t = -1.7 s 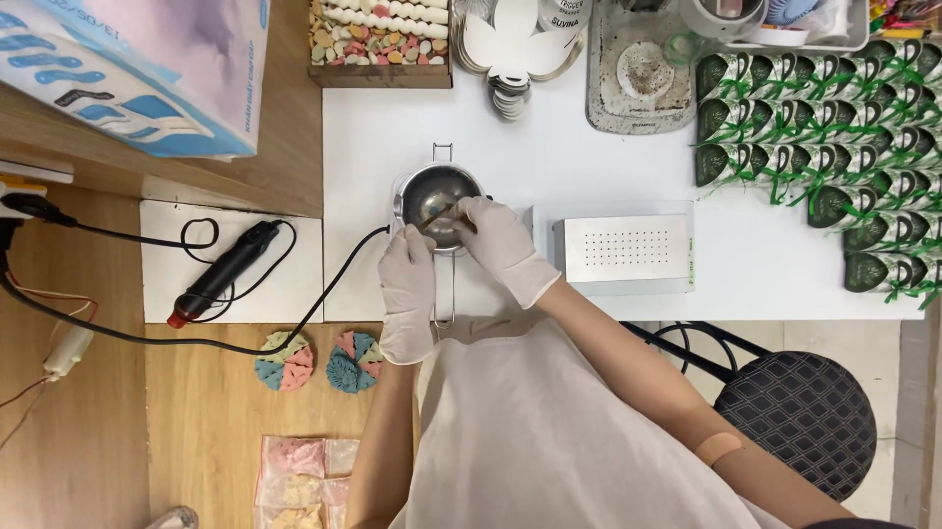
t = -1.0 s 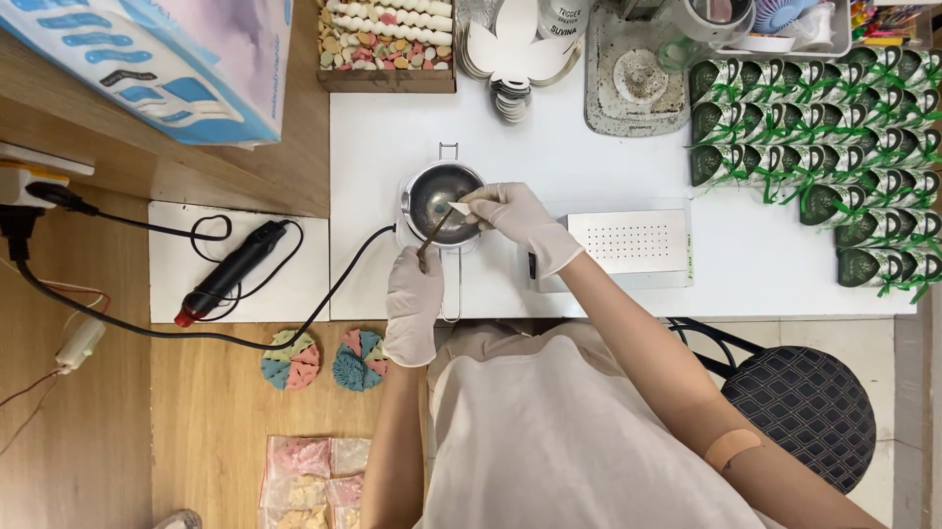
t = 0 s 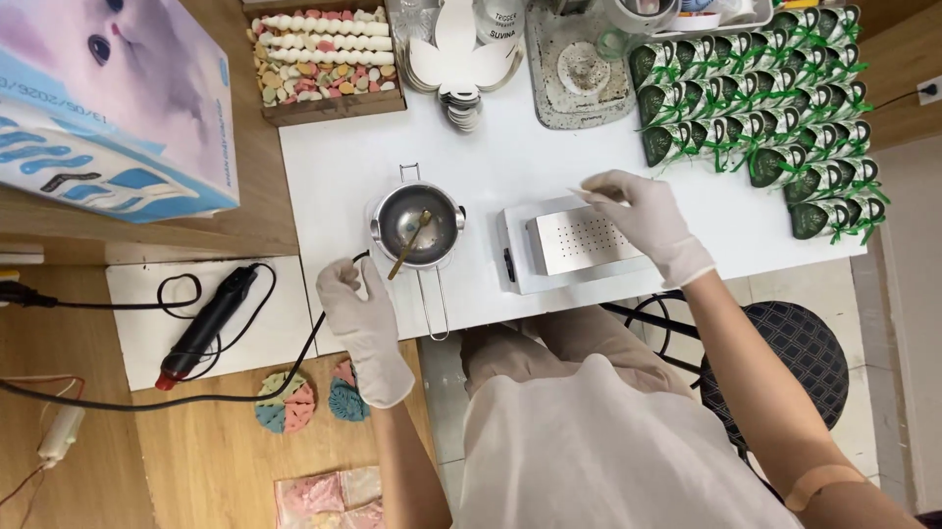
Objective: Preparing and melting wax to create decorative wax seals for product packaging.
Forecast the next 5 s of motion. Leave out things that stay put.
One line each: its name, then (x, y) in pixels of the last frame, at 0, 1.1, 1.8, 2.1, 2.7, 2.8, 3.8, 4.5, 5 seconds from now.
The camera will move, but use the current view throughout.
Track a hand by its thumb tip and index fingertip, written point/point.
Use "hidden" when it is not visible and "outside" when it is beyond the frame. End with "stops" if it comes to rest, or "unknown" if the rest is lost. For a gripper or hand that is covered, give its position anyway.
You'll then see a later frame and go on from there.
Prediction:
black heat gun with red nozzle: (208, 326) (208, 326) (208, 326) (162, 356) (172, 362) (185, 361) (515, 267) (513, 310) (513, 306)
steel melting pot with wire handle: (417, 225) (417, 225) (417, 225) (417, 225) (417, 225) (417, 225) (417, 225) (398, 235) (401, 241)
small white wax piece: (584, 195) (605, 222) stops
left hand: (374, 263)/(356, 263) (421, 338)/(438, 325) (362, 482)/(368, 464) outside outside/(259, 517) (289, 503)/(281, 489) (443, 302)/(442, 287) (426, 295)/(446, 281) (346, 379)/(364, 348)
right hand: (589, 202)/(588, 185) (632, 208)/(618, 188) (275, 341)/(250, 333) (198, 333)/(143, 340) (210, 338)/(180, 333) (225, 340)/(194, 338) (564, 355)/(520, 310) (532, 315)/(529, 345) (526, 314)/(531, 347)

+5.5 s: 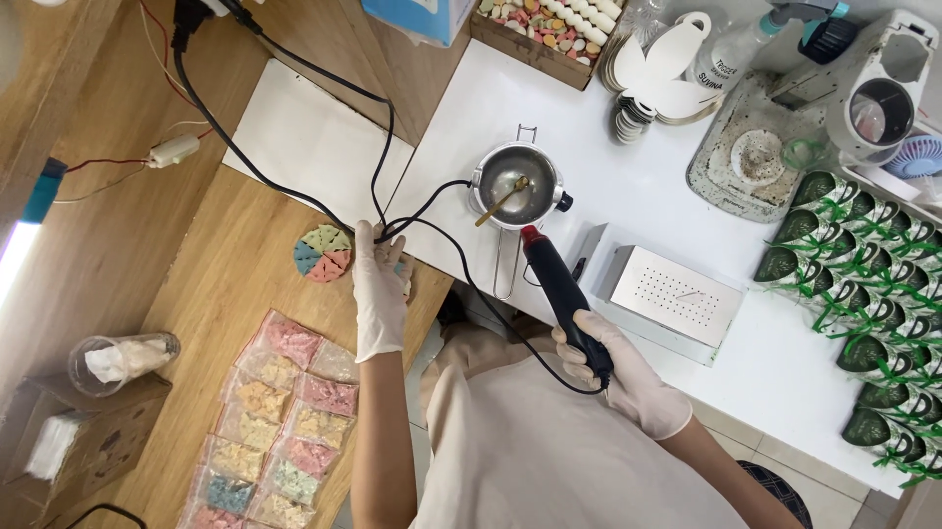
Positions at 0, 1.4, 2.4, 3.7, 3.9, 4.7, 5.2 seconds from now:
black heat gun with red nozzle: (565, 301) (597, 314) (600, 306) (592, 299) stops
left hand: (361, 229)/(381, 227) (471, 297)/(483, 285) (494, 263)/(511, 257) (498, 263)/(520, 260) stops
right hand: (578, 310)/(563, 339) (607, 317)/(595, 349) (607, 303)/(591, 340) (602, 301)/(587, 337) (600, 301)/(585, 337) (592, 303)/(576, 341) (592, 302)/(578, 332)

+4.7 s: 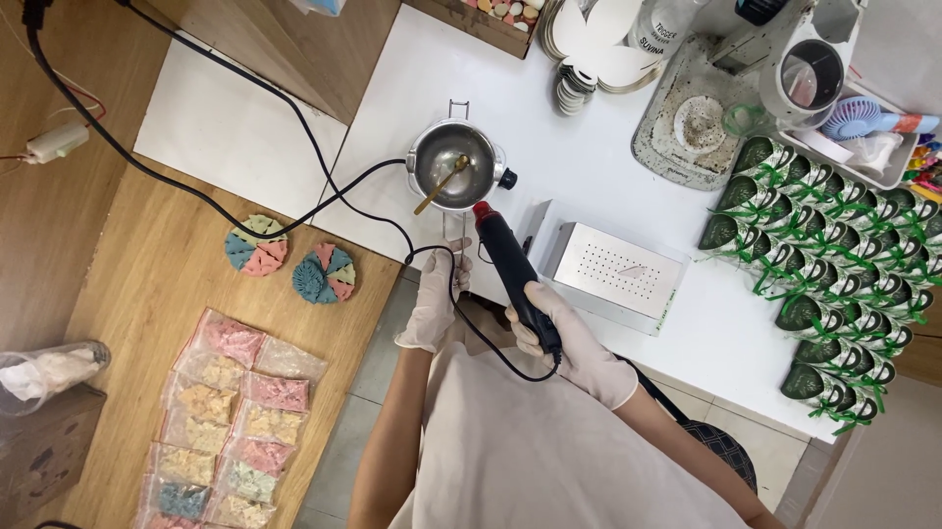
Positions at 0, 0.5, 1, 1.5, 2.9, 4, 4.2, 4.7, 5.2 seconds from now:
black heat gun with red nozzle: (517, 278) (520, 277) (518, 282) (526, 275) (533, 277) (531, 286) (537, 278) stops
left hand: (443, 242)/(469, 243) (441, 240)/(467, 243) (420, 237)/(435, 235) (403, 235)/(404, 215) (420, 225)/(406, 195) (413, 217)/(403, 188) (412, 217)/(403, 187) stops
right hand: (530, 282)/(516, 321) (529, 280)/(518, 312) (533, 283)/(523, 314) (542, 281)/(528, 318) (549, 281)/(535, 318) (549, 291)/(537, 321) (553, 285)/(539, 318) stops

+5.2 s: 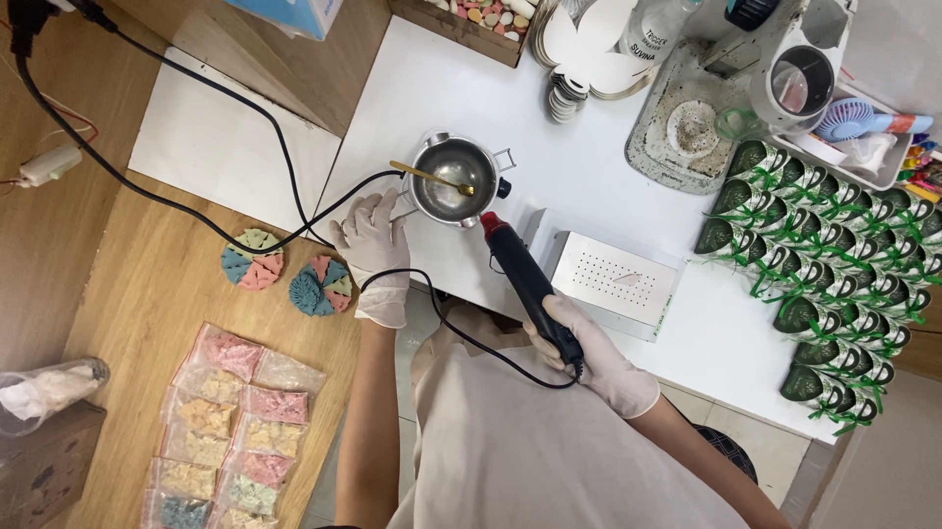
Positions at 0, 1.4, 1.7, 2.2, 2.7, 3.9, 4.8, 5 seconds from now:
black heat gun with red nozzle: (531, 291) (530, 291) (530, 292) (538, 290) (546, 303) (496, 309) (488, 312) (486, 310)
left hand: (401, 223)/(391, 192) (412, 223)/(389, 187) (416, 225)/(392, 186) (416, 228)/(390, 191) (413, 237)/(390, 199) (408, 195)/(404, 163) (402, 189)/(404, 153) (403, 189)/(403, 150)
right hand: (547, 295)/(534, 328) (548, 296)/(531, 321) (549, 298)/(532, 318) (552, 297)/(536, 334) (566, 305)/(550, 344) (517, 319)/(484, 341) (510, 326)/(480, 347) (510, 327)/(481, 355)

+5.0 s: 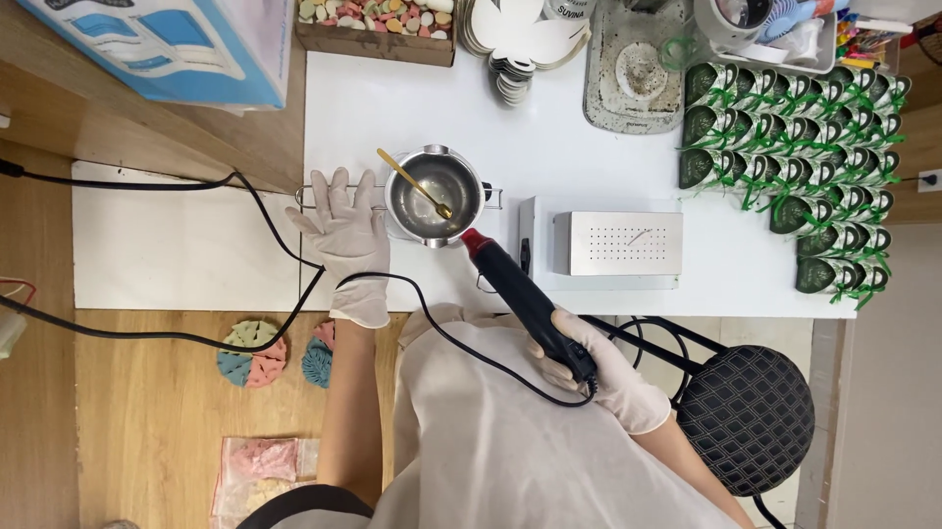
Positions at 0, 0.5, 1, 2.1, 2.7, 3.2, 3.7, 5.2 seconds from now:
left hand: (383, 214)/(369, 174) (381, 215)/(372, 174) (380, 210)/(373, 174) (369, 187)/(385, 165) (372, 181)/(390, 165) (382, 165)/(394, 157) (399, 162)/(399, 158) (399, 153)/(400, 156)
right hand: (561, 311)/(541, 349) (557, 311)/(535, 344) (554, 311)/(534, 348) (559, 306)/(541, 346) (562, 312)/(541, 353) (573, 302)/(546, 342) (567, 304)/(533, 334) (580, 291)/(554, 334)

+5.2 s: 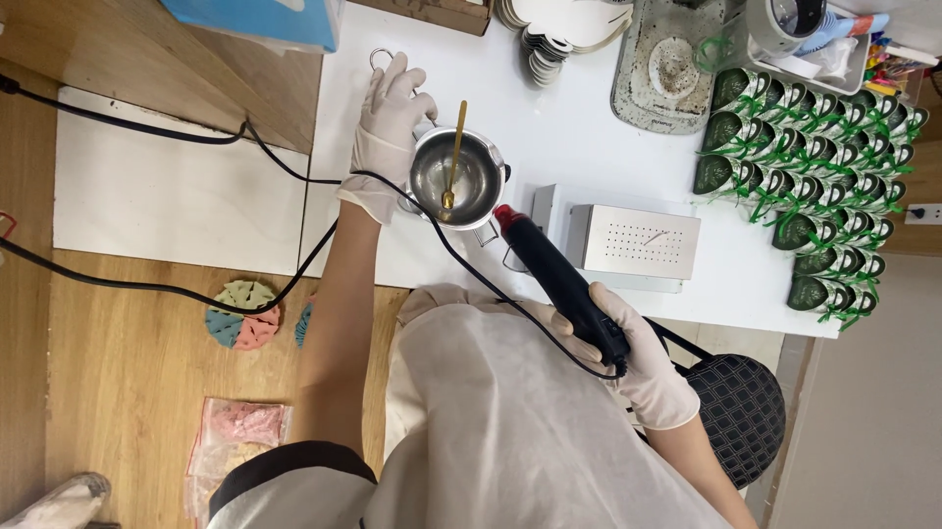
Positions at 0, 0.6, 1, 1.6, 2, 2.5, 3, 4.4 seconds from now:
left hand: (424, 116)/(425, 119) (445, 107)/(441, 113) (447, 108)/(445, 112) (459, 105)/(457, 110) (462, 107)/(457, 111) (463, 105)/(460, 110) (462, 104)/(459, 109) (473, 111)/(467, 118)
right hand: (601, 285)/(567, 325) (605, 286)/(569, 314) (601, 288)/(563, 312) (602, 278)/(569, 302) (597, 279)/(570, 309) (590, 279)/(564, 307) (590, 276)/(564, 302) (608, 265)/(581, 311)

